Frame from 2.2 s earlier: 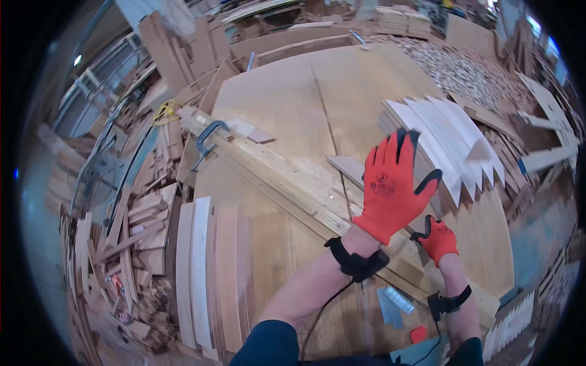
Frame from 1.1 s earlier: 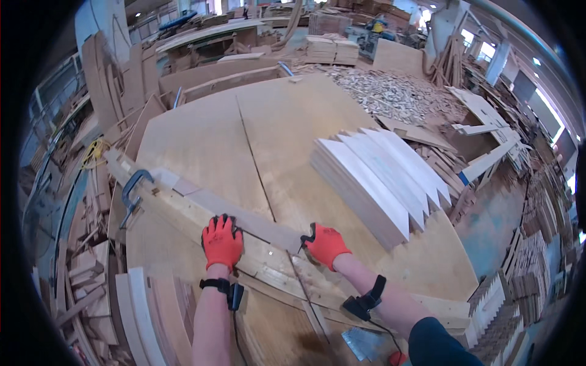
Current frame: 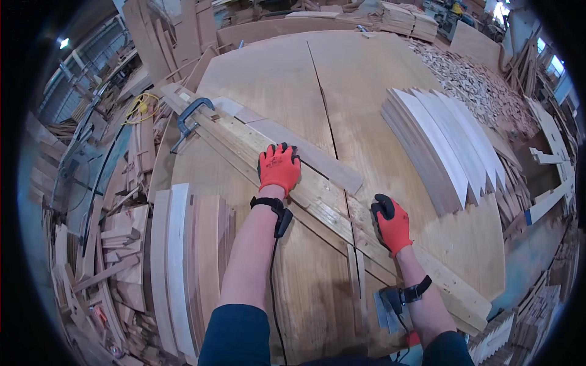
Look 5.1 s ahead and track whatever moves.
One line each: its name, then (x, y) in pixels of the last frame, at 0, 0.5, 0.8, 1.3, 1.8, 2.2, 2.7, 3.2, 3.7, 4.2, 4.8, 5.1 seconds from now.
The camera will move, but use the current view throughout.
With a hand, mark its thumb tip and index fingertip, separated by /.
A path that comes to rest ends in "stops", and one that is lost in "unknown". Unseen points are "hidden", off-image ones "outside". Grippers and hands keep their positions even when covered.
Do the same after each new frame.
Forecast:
pinkish-brown wooden slat: (304, 150) (300, 154) (284, 170) (279, 174) (294, 177) (287, 171) (275, 160) (265, 148) (281, 149) (393, 123) (469, 150) (481, 156)
whitish wooden slat: (177, 270) (177, 270) (177, 270) (177, 270) (177, 270) (177, 270) (177, 270) (177, 270) (177, 270) (177, 270) (93, 249) (208, 249)
plywood sliding saw table with fence: (341, 178) (341, 187) (328, 199) (322, 200) (326, 211) (319, 209) (318, 203) (323, 181) stops
small pinkish wood offcut: hidden hidden hidden hidden (337, 211) (332, 203) (436, 115) hidden hidden hidden hidden hidden
left hand: (296, 159)/(288, 148) (290, 166)/(286, 152) (276, 183)/(270, 170) (273, 188)/(266, 173) (280, 185)/(272, 170) (275, 176)/(266, 162) (273, 175)/(264, 163) (133, 204)/(113, 164) (125, 254)/(95, 209) (120, 240)/(104, 207) (112, 226)/(106, 214) (174, 221)/(169, 213)
right hand: (377, 210)/(379, 198) (376, 216)/(380, 205) (361, 234)/(364, 226) (355, 238)/(359, 232) (362, 239)/(364, 232) (336, 217)/(352, 201) (441, 148)/(433, 144) (291, 180)/(299, 160) (320, 190)/(322, 165) (427, 184)/(435, 156) (484, 194)/(484, 178) (472, 205)/(483, 172)

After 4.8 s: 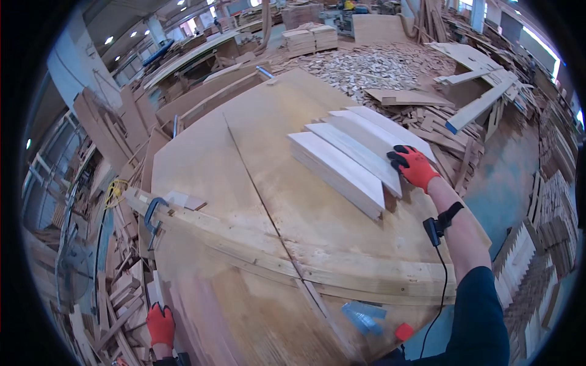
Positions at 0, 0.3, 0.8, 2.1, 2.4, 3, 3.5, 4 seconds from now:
pinkish-brown wooden slat: (368, 139) (384, 148) stops
whitish wooden slat: (165, 320) (209, 292) (307, 240) (330, 222) (331, 221) (333, 217) (347, 223) (337, 224)
plywood sliding saw table with fence: (275, 224) (275, 224) (275, 224) (281, 223) (284, 224) (283, 225) (298, 224) (284, 218)
left hand: (165, 312)/(158, 307) (197, 290)/(193, 287) (289, 260)/(283, 238) (250, 273)/(233, 265) (252, 271)/(234, 264) (253, 270)/(237, 263) (260, 273)/(246, 268) (257, 273)/(240, 267)
right hand: (396, 167)/(391, 154) (336, 212)/(336, 186) (351, 258)/(358, 234) (343, 237)/(342, 222) (340, 244)/(343, 224) (341, 239)/(344, 220) (344, 239)/(351, 219) (337, 242)/(343, 221)

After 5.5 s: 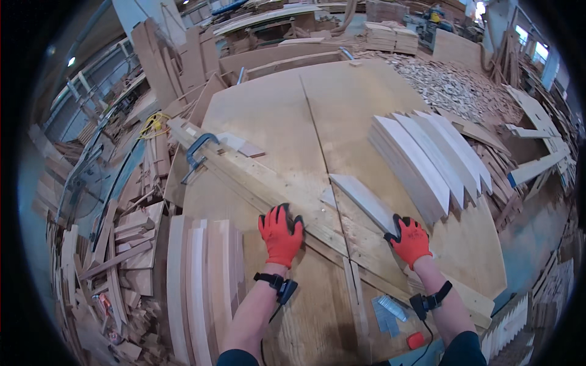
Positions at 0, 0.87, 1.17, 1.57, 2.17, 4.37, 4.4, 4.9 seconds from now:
whitish wooden slat: (371, 206) (403, 242) (376, 231) (338, 210) (306, 193) (296, 106) (296, 106) (300, 111)
plywood sliding saw table with fence: (330, 188) (330, 188) (330, 188) (330, 188) (330, 188) (320, 117) (321, 118) (322, 125)
left hand: (302, 222)/(288, 208) (434, 208)/(434, 172) (348, 238)/(338, 212) (318, 226)/(307, 211) (313, 211)/(308, 198) (297, 122)/(294, 117) (297, 122)/(294, 117) (298, 128)/(293, 122)
right hand: (390, 240)/(400, 219) (414, 278)/(431, 255) (408, 267)/(421, 242) (381, 243)/(390, 219) (357, 221)/(358, 204) (354, 145)/(356, 145) (354, 146)/(356, 146) (355, 155)/(359, 153)

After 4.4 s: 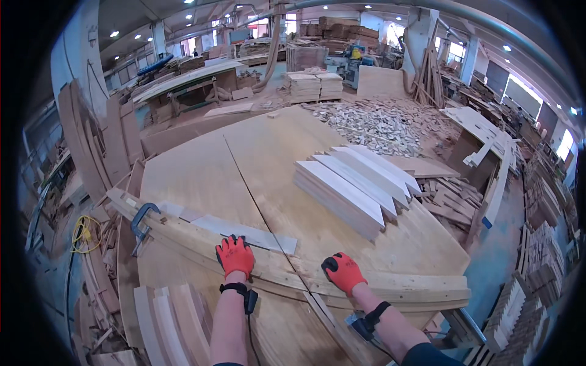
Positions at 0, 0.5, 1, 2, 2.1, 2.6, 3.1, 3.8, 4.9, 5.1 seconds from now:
whitish wooden slat: (243, 232) (246, 240) (263, 274) (249, 266) (251, 267) (301, 267) (419, 169) (423, 181) stops
pinkish-brown wooden slat: (158, 329) (158, 329) (158, 329) (158, 329) (158, 329) (158, 329) outside (194, 364) (360, 275) (359, 272)
plywood sliding saw table with fence: (275, 238) (280, 249) (301, 282) (307, 279) stops
left hand: (247, 247)/(239, 238) (250, 256)/(241, 247) (268, 292)/(254, 280) (279, 294)/(271, 287) (281, 297)/(274, 290) (275, 324)/(250, 307) outside outside (276, 335)/(251, 328) (275, 333)/(252, 326)
right hand: (325, 268)/(327, 266) (331, 280)/(333, 275) (341, 302)/(344, 289) (297, 284)/(290, 261) (298, 283)/(291, 261) (346, 294)/(341, 270) (442, 205)/(442, 190) (422, 265)/(420, 241) (375, 291)/(371, 274) (376, 289)/(373, 273)

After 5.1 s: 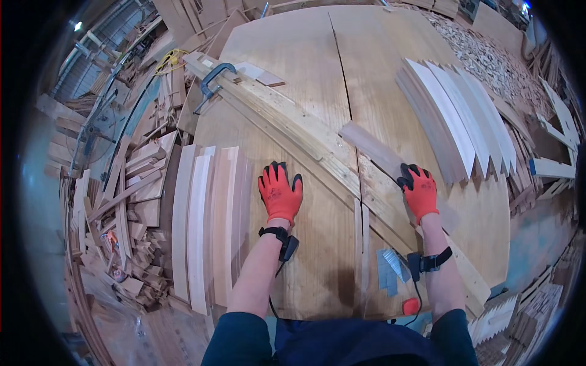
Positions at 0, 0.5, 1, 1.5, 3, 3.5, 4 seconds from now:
pinkish-brown wooden slat: (400, 170) (395, 166) (394, 167) (398, 163) (373, 291) (377, 306) (377, 303)
plywood sliding saw table with fence: (350, 146) (348, 141) (346, 143) (359, 139) (338, 254) (336, 298) (336, 298)
left hand: (297, 178)/(281, 164) (295, 169)/(281, 154) (301, 160)/(287, 145) (305, 157)/(293, 144) (286, 264)/(274, 253) (289, 299)/(280, 291) (339, 298)/(329, 285)
right hand: (404, 187)/(409, 170) (392, 183)/(403, 165) (387, 180)/(404, 166) (386, 174)/(404, 160) (357, 280)/(374, 270) (371, 300)/(383, 293) (378, 336)/(395, 326)

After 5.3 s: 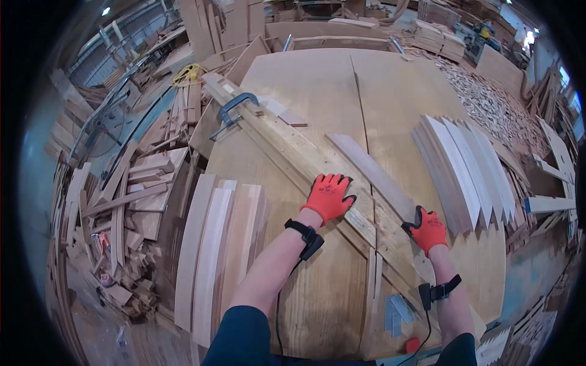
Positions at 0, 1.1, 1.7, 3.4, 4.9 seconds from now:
pinkish-brown wooden slat: (377, 178) (340, 150) (338, 120) (337, 86) (361, 136)
plywood sliding saw table with fence: (364, 183) (366, 159) (361, 130) (359, 98) (392, 157)
left hand: (350, 198)/(347, 179) (338, 162)/(333, 150) (338, 128)/(334, 121) (341, 93)/(337, 88) (348, 146)/(346, 136)
right hand: (407, 227)/(422, 209) (387, 210)/(394, 194) (392, 182)/(399, 176) (395, 126)/(398, 126) (384, 168)/(393, 166)

